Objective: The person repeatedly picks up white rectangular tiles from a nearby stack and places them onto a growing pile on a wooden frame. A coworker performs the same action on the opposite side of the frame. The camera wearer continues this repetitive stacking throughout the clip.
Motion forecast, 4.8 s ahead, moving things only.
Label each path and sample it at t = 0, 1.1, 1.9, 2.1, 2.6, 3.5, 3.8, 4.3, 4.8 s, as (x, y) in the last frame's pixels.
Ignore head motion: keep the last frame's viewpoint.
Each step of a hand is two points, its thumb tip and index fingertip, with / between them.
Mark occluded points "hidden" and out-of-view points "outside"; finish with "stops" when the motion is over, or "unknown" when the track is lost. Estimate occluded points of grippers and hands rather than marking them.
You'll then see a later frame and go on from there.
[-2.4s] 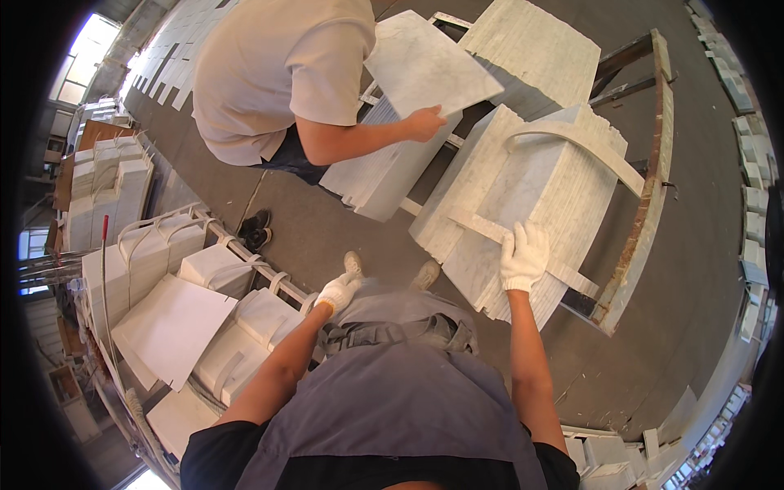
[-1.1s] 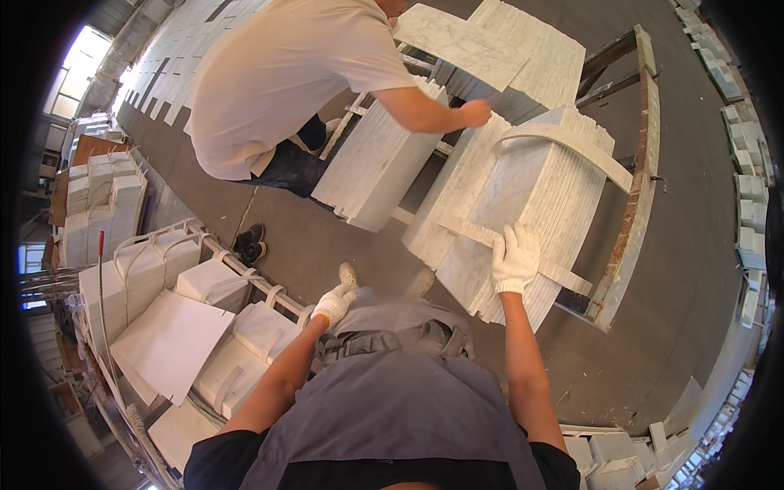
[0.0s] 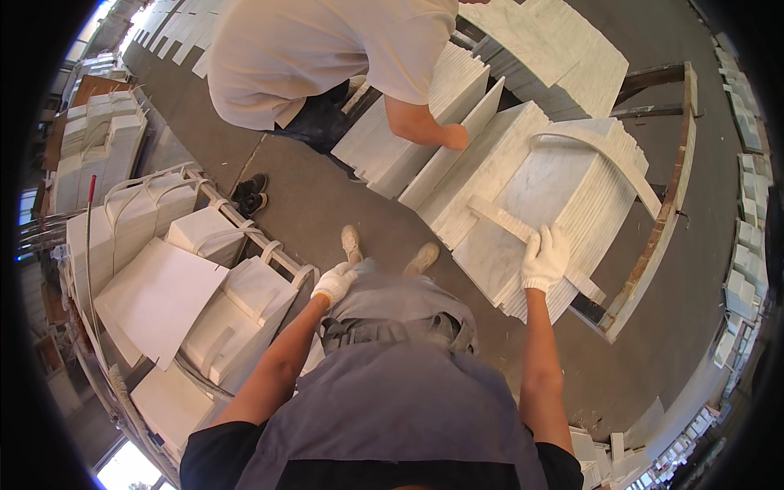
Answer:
left hand: (356, 275)/(351, 265) (339, 274)/(336, 269) (346, 271)/(342, 265) (347, 272)/(343, 263) (335, 298)/(336, 300) (354, 314)/(367, 325) (346, 303)/(344, 313) (359, 280)/(351, 280) (439, 194)/(425, 158)

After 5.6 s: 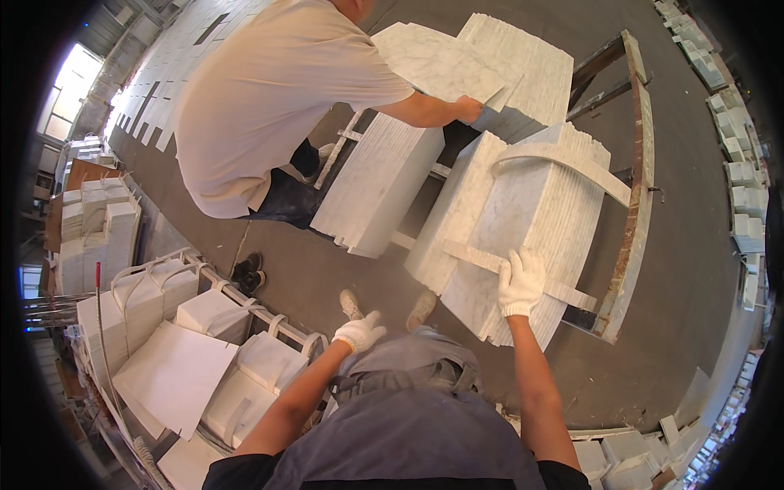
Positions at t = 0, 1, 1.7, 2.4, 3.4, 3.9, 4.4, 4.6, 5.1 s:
left hand: (384, 329)/(376, 317) (385, 319)/(377, 303) (379, 322)/(371, 308) (382, 321)/(374, 308) (338, 334)/(333, 328) (328, 336)/(323, 331) (331, 329)/(324, 321) (331, 329)/(323, 321) (334, 322)/(325, 313)
right hand: (506, 265)/(512, 254) (506, 262)/(513, 253) (509, 263)/(518, 248) (512, 262)/(517, 249) (524, 261)/(538, 248) (525, 262)/(539, 250) (522, 262)/(534, 251) stops

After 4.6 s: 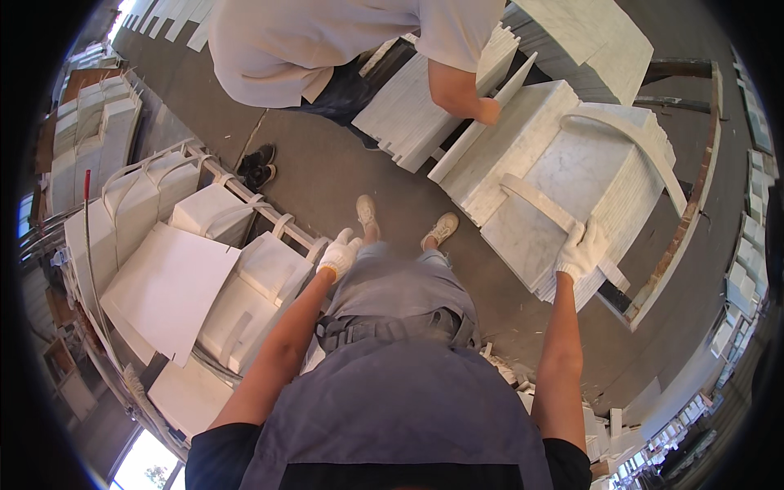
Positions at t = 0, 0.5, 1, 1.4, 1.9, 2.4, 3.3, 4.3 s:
left hand: (357, 242)/(346, 231) (364, 236)/(352, 223) (373, 230)/(360, 220) (374, 227)/(359, 215) (376, 228)/(365, 213) (381, 226)/(368, 216) (380, 222)/(365, 211) unknown

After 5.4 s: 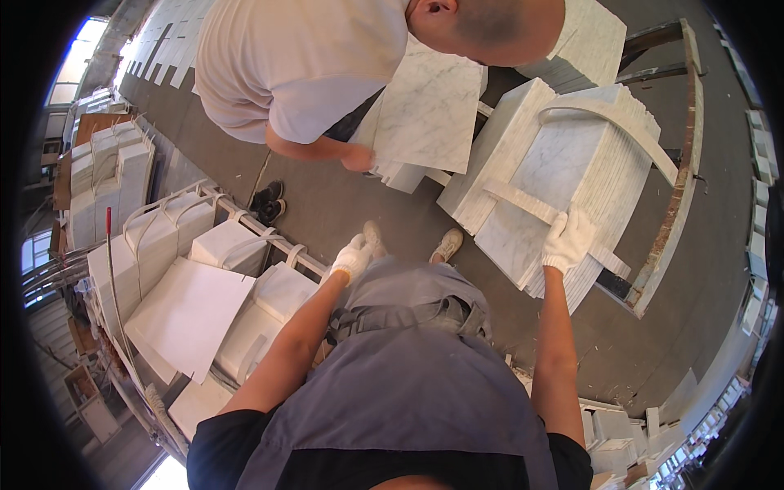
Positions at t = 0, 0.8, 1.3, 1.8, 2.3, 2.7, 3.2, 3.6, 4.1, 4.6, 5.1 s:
left hand: (375, 245)/(362, 236) (374, 245)/(369, 244) (372, 230)/(372, 227) (375, 245)/(373, 245) stops

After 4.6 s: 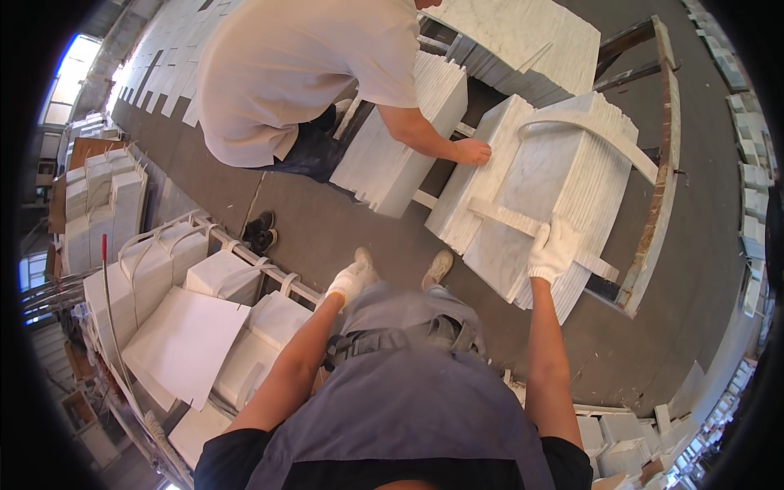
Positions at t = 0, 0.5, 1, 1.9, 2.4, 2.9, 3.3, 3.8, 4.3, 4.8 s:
left hand: (366, 274)/(366, 272) (367, 274)/(367, 272) (365, 279)/(366, 273) (354, 274)/(352, 268) (359, 275)/(358, 269) (355, 273)/(350, 262) stops

